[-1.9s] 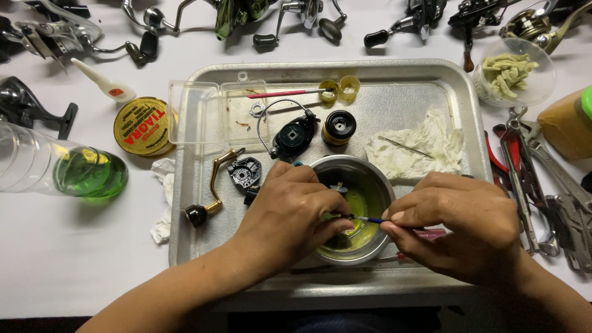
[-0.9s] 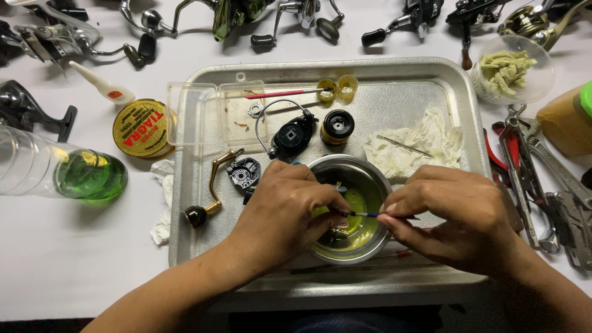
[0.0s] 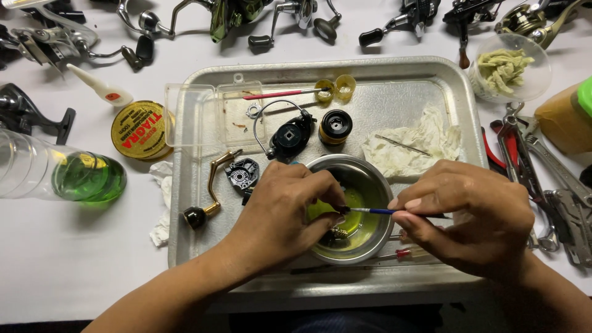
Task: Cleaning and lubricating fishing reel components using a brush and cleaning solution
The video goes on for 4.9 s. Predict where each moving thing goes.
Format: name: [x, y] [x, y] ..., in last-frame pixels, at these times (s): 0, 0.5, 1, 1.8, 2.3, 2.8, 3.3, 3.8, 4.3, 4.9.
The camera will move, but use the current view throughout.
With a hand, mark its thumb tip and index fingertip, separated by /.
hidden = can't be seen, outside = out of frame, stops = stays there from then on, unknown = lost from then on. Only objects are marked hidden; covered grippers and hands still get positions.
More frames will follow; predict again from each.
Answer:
blue-handled small brush: [387, 212] [381, 218] [377, 219] [383, 212] [388, 209] [384, 216] [387, 209] [377, 202] [383, 207] [383, 219]
left hand: [337, 219]/[336, 204] [339, 220]/[338, 201] [344, 216]/[338, 202] [340, 219]/[344, 203] [344, 218]/[340, 204] [343, 216]/[341, 207] [345, 217]/[345, 205] [343, 216]/[341, 201] [347, 215]/[351, 193] [348, 223]/[342, 199]
right hand: [392, 215]/[413, 211] [385, 221]/[409, 217] [369, 221]/[389, 222] [388, 213]/[408, 212] [395, 208]/[415, 204] [388, 216]/[408, 215] [395, 211]/[414, 203] [378, 207]/[387, 197] [381, 216]/[389, 205] [383, 225]/[407, 218]

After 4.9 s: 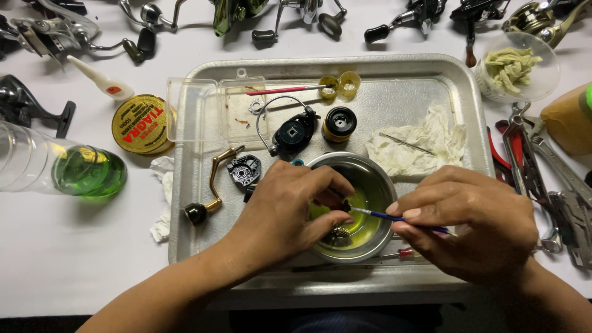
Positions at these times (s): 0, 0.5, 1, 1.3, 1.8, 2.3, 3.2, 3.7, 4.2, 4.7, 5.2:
blue-handled small brush: [388, 217] [378, 205] [388, 219] [381, 217] [378, 222] [380, 218] [382, 214] [379, 218] [385, 203] [389, 216] [394, 214]
small dark metal reel part: [345, 207] [344, 209] [344, 214] [343, 213] [344, 213] [344, 212] [343, 214] [343, 214] [343, 213] [351, 218] [352, 215]
left hand: [351, 222]/[346, 197] [344, 222]/[347, 202] [343, 224]/[343, 210] [345, 223]/[342, 211] [343, 223]/[350, 209] [343, 220]/[342, 207] [348, 226]/[340, 205] [348, 226]/[342, 204] [346, 225]/[337, 205] [354, 227]/[354, 202] [358, 227]/[346, 208]
right hand: [388, 224]/[413, 216] [370, 211]/[382, 206] [390, 225]/[403, 216] [386, 226]/[390, 218] [386, 228]/[386, 223] [381, 225]/[383, 220] [392, 218]/[396, 213] [390, 226]/[389, 221] [389, 201]/[385, 202] [396, 214]/[398, 210] [406, 213]/[415, 208]

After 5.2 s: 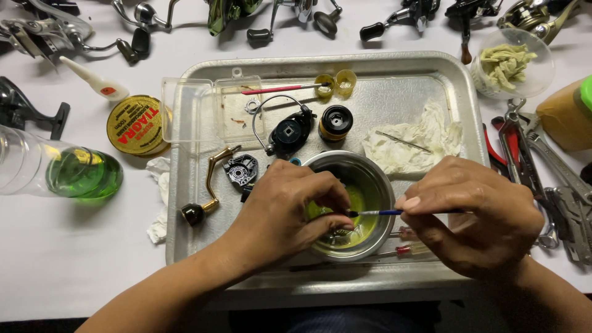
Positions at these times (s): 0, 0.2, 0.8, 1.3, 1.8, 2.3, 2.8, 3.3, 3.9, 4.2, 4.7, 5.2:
blue-handled small brush: [389, 212] [391, 210] [379, 200] [390, 211] [384, 209] [380, 214] [375, 214] [394, 211] [378, 250] [382, 252] [415, 222] [387, 181]
small dark metal reel part: [349, 214] [348, 212] [344, 206] [346, 210] [344, 210] [340, 209] [343, 210] [340, 207] [404, 156] [398, 154] [390, 151] [390, 151]
left hand: [355, 225]/[343, 207] [353, 221]/[342, 203] [351, 215]/[342, 202] [349, 220]/[348, 193] [348, 218]/[344, 198] [335, 215]/[345, 194] [344, 216]/[346, 194] [337, 214]/[350, 194] [404, 130]/[428, 136] [396, 139]/[408, 141] [346, 159]/[364, 151] [330, 200]/[320, 204]
right hand: [402, 211]/[411, 206] [399, 205]/[404, 203] [381, 199]/[382, 197] [401, 212]/[405, 205] [386, 208]/[387, 206] [378, 211]/[380, 209] [383, 223]/[384, 215] [400, 212]/[404, 202] [391, 275]/[377, 259] [400, 283]/[384, 264] [427, 240]/[424, 231] [385, 179]/[390, 176]

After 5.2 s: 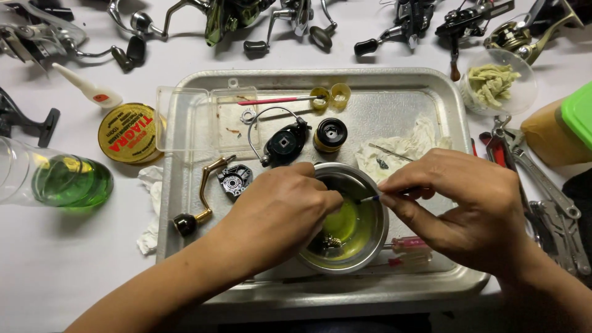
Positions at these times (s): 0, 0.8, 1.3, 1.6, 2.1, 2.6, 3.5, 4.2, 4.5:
blue-handled small brush: [381, 196] [381, 218] [378, 213] [378, 209] [372, 208] [375, 210] [374, 209] [383, 210] [377, 197]
round steel bowl: [336, 218] [336, 218] [336, 218] [337, 219] [331, 204] [331, 201] stops
tiny metal reel part: hidden hidden hidden hidden hidden hidden hidden [343, 201] [330, 183]
left hand: [324, 212]/[315, 216] [346, 196]/[338, 200] [350, 192]/[342, 194] [356, 192]/[345, 195] [349, 180]/[337, 186] [346, 174]/[336, 179] [347, 189]/[333, 185] [342, 198]/[339, 199] [330, 186]/[323, 181]
right hand: [380, 194]/[385, 191] [381, 216]/[383, 216] [380, 211]/[383, 211] [378, 205]/[381, 205] [369, 204]/[373, 202] [371, 208]/[376, 205] [371, 212]/[374, 208] [393, 211]/[400, 210] [383, 197]/[387, 193]

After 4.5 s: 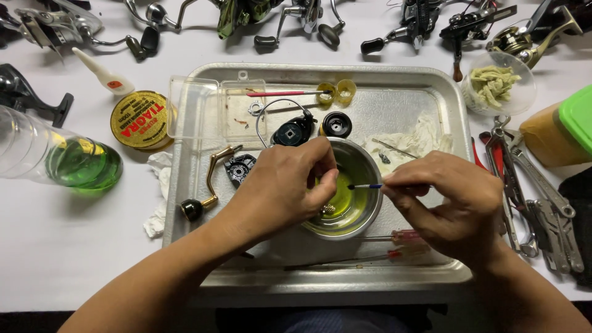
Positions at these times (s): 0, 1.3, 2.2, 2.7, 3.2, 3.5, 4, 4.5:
blue-handled small brush: [377, 186] [372, 190] [382, 193] [381, 195] [363, 241] [370, 239] [383, 231] [386, 191]
tiny metal reel part: [333, 173] [334, 189] [335, 192] hidden hidden hidden hidden hidden
left hand: [333, 176]/[326, 171] [335, 198]/[334, 181] [329, 180]/[344, 186] [326, 177]/[341, 172] [368, 163]/[362, 172] [409, 151]/[399, 162] [404, 128]/[421, 143] [314, 184]/[313, 193]
right hand: [384, 186]/[387, 181] [382, 195]/[382, 193] [383, 190]/[387, 187] [391, 200]/[390, 196] [368, 262]/[358, 253] [377, 262]/[366, 254] [395, 256]/[376, 240] [390, 193]/[390, 191]

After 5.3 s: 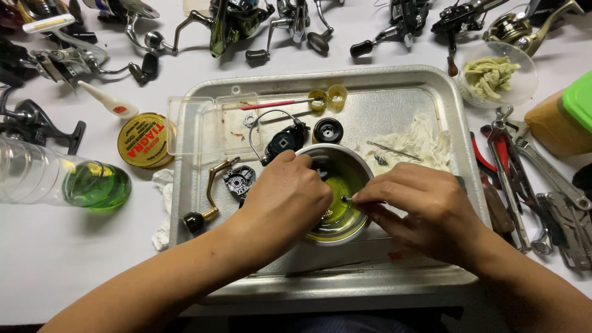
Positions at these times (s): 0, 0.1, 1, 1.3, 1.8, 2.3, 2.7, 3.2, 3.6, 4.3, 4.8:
blue-handled small brush: [363, 200] [360, 194] [369, 195] [352, 207] [351, 206] [353, 187] [349, 196] [345, 206] [351, 189] [346, 201] [345, 203]
small round metal gear: hidden hidden [321, 203] [324, 205] [325, 200] [322, 197] [326, 198] [325, 200] [325, 200] [323, 198] [320, 190]
left hand: [311, 200]/[309, 209] [311, 201]/[309, 209] [316, 211]/[317, 199] [320, 214]/[318, 203] [321, 209]/[317, 190] [316, 207]/[318, 183] [318, 207]/[320, 185] [318, 208]/[321, 186] [316, 208]/[322, 184] [319, 207]/[323, 184] [323, 191]/[319, 188]
right hand: [360, 208]/[358, 201] [362, 203]/[359, 196] [376, 192]/[379, 187] [360, 214]/[359, 209] [361, 208]/[354, 204] [357, 190]/[352, 186] [362, 200]/[358, 200] [353, 211]/[350, 209] [354, 192]/[349, 188] [359, 210]/[353, 204] [348, 207]/[344, 202]

